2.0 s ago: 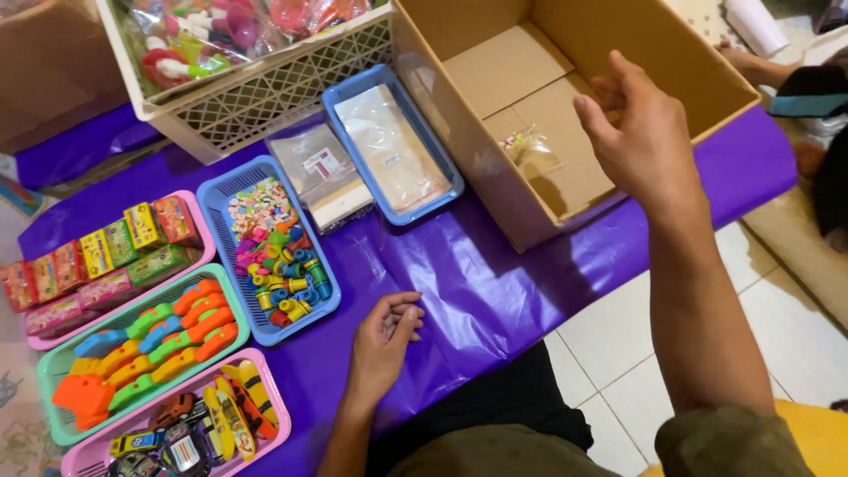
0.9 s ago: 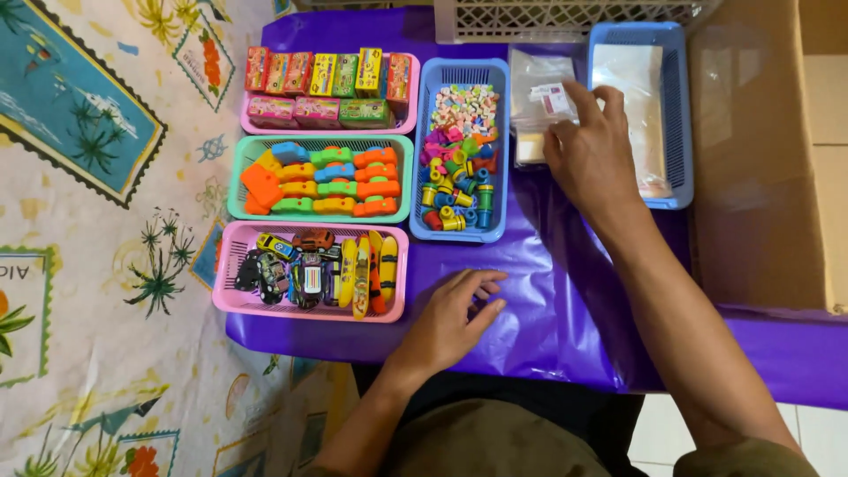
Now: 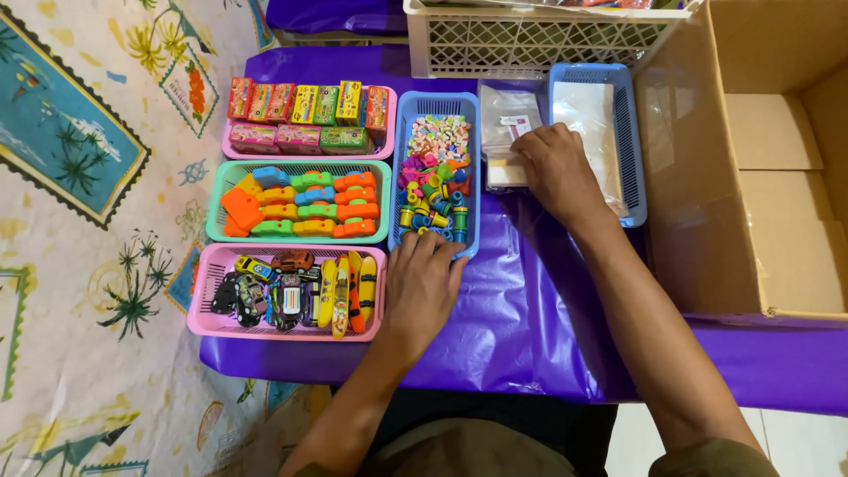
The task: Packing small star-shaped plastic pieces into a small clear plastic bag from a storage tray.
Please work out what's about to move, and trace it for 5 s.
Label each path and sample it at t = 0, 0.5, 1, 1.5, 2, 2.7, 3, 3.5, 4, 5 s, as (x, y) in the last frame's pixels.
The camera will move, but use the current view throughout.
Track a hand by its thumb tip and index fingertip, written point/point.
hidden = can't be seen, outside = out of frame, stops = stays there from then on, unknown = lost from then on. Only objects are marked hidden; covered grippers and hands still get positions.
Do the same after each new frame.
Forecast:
small clear plastic bag: hidden hidden hidden hidden hidden (514, 145) (517, 147) (525, 139) (501, 277) (482, 328)
left hand: (464, 259)/(460, 250) (502, 130)/(505, 132) (499, 146)/(500, 146) (508, 133)/(510, 136) (513, 121)/(516, 122) (516, 139)/(518, 136) (510, 142)/(514, 137) (517, 158)/(525, 121) (488, 259)/(481, 248) (463, 330)/(463, 296)
right hand: (523, 155)/(518, 152) (511, 159)/(511, 152) (524, 165)/(520, 155) (528, 133)/(526, 130) (524, 158)/(521, 138) (526, 159)/(525, 157) (531, 159)/(531, 156) (563, 143)/(557, 147) (537, 261)/(542, 245) (514, 315)/(516, 290)

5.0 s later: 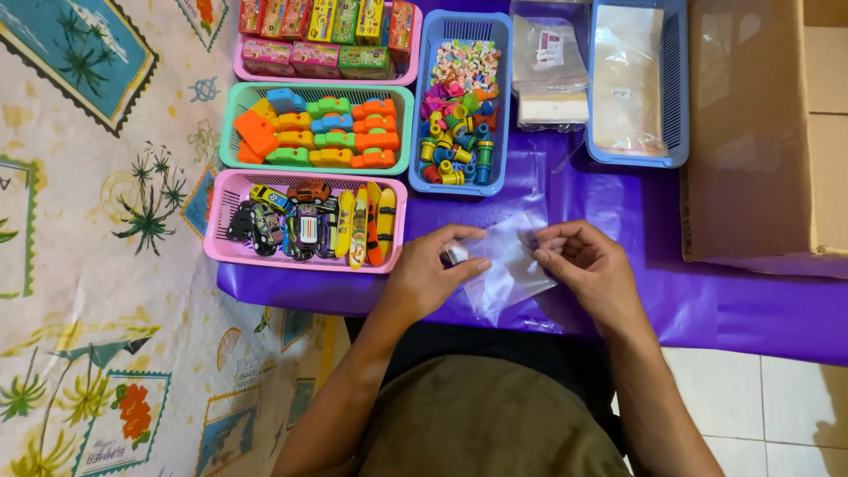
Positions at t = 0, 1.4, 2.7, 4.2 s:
right hand: (538, 256)/(541, 231) (531, 280)/(534, 250) (530, 273)/(535, 245) (513, 263)/(523, 267)

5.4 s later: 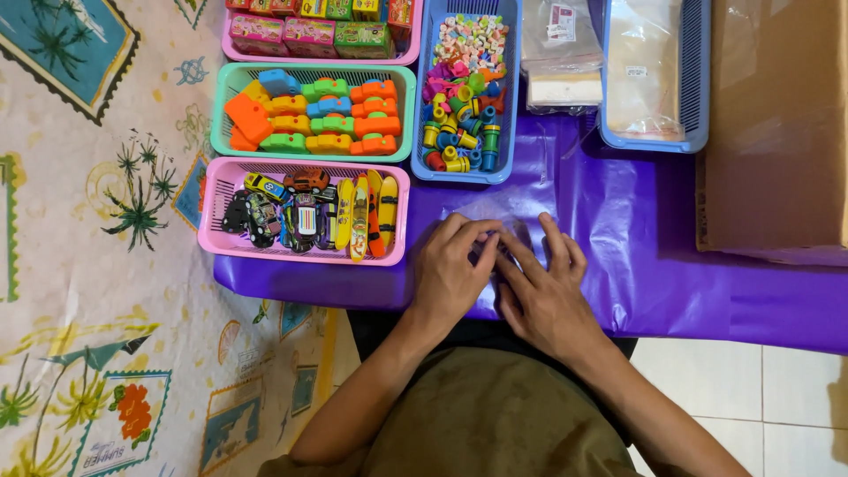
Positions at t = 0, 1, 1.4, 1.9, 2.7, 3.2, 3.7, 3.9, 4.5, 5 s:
left hand: (496, 236)/(499, 225) (500, 238)/(511, 220) (473, 238)/(498, 206) (461, 231)/(489, 203) (470, 222)/(478, 191) (463, 217)/(474, 190) (468, 219)/(472, 190) (469, 219)/(473, 190) (464, 216)/(467, 189) (475, 220)/(473, 193)
right hand: (505, 284)/(492, 251) (499, 291)/(496, 260) (498, 299)/(499, 250) (495, 295)/(495, 237) (492, 298)/(482, 246) (493, 303)/(484, 246) (496, 302)/(487, 244) (497, 304)/(487, 244) (501, 306)/(484, 256) (511, 302)/(500, 249)

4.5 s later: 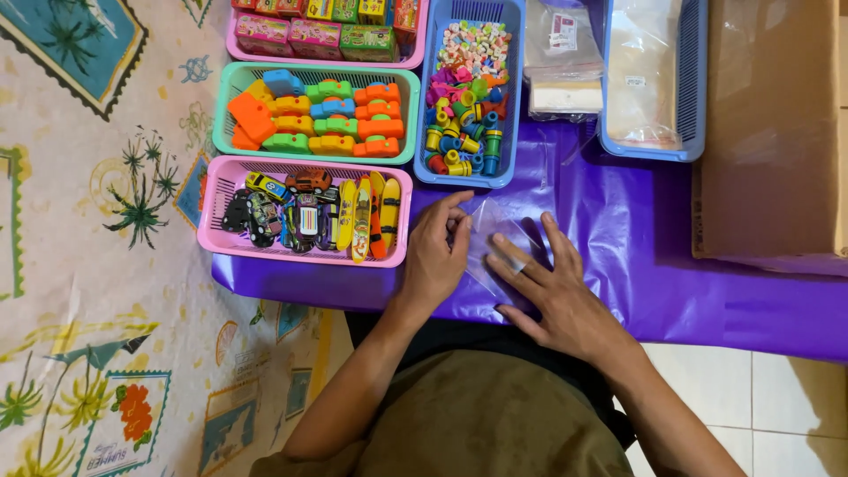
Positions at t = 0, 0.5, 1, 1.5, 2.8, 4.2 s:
small clear plastic bag: (501, 252) (504, 257) (506, 270) stops
left hand: (467, 218)/(471, 192) (478, 223)/(477, 196) (495, 242)/(492, 237) (492, 242)/(489, 233) (506, 270)/(495, 222) (493, 258)/(495, 231)
right hand: (502, 308)/(487, 259) (513, 304)/(502, 252) (537, 302)/(525, 260) (532, 267)/(525, 253) (521, 253)/(515, 247) (515, 255)/(509, 237)

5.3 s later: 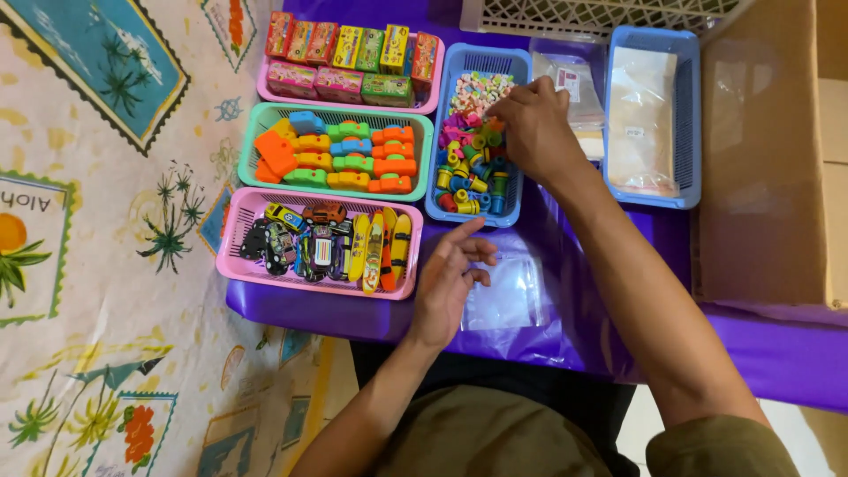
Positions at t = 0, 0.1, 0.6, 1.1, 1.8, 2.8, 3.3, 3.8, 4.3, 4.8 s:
green toy stamp: hidden hidden (500, 139) (581, 260) (581, 263) (586, 264) hidden hidden hidden (579, 267)
small pink plastic piece: hidden hidden hidden hidden hidden hidden hidden hidden (467, 125) (483, 117)
left hand: (456, 255)/(481, 223) (453, 247)/(478, 218) (462, 257)/(480, 236) (483, 267)/(492, 247) (508, 289)/(513, 274) (495, 286)/(500, 267) (500, 286)/(503, 254) (417, 233)/(469, 199) (412, 223)/(447, 181) (417, 217)/(448, 172)
right hand: (516, 119)/(490, 112) (497, 123)/(490, 121) (513, 141)/(503, 132) (585, 272)/(588, 274) (584, 270)/(575, 255) (586, 270)/(592, 266) (557, 220)/(560, 211) (457, 135)/(461, 132) (472, 131)/(473, 120) (487, 117)/(484, 107)

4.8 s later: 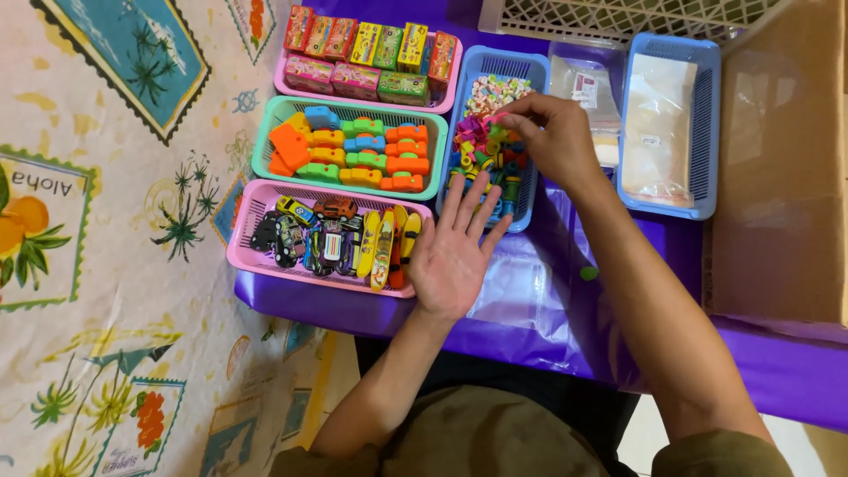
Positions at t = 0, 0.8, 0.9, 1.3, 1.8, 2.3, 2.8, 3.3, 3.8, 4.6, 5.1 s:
small pink plastic piece: (497, 118) (495, 114) (487, 142) (458, 245) (451, 247) (455, 245) (453, 242) (449, 247) (448, 241) (451, 249) (447, 253)
small green plastic piece: hidden hidden hidden hidden hidden (500, 125) (479, 159) (450, 230) (447, 217) stops
small blue plastic piece: hidden hidden hidden hidden hidden (492, 117) (492, 117) (492, 117) (493, 114) (448, 238) (445, 242)
left hand: (427, 216)/(460, 172) (428, 213)/(461, 169) (424, 209)/(464, 168) (424, 202)/(466, 170) (410, 205)/(460, 173) (414, 203)/(465, 170) (407, 199)/(458, 166) (457, 213)/(452, 165) (430, 200)/(459, 166) (423, 198)/(456, 164) (459, 234)/(452, 165)
right hand: (501, 119)/(499, 108) (501, 117)/(499, 117) (491, 151)/(490, 133) (490, 180)/(488, 170) (493, 120)/(498, 119) (505, 111)/(505, 112) (475, 160)/(478, 148) (499, 120)/(502, 119) (493, 114)/(497, 114) (464, 170)/(457, 163) (477, 133)/(484, 127)

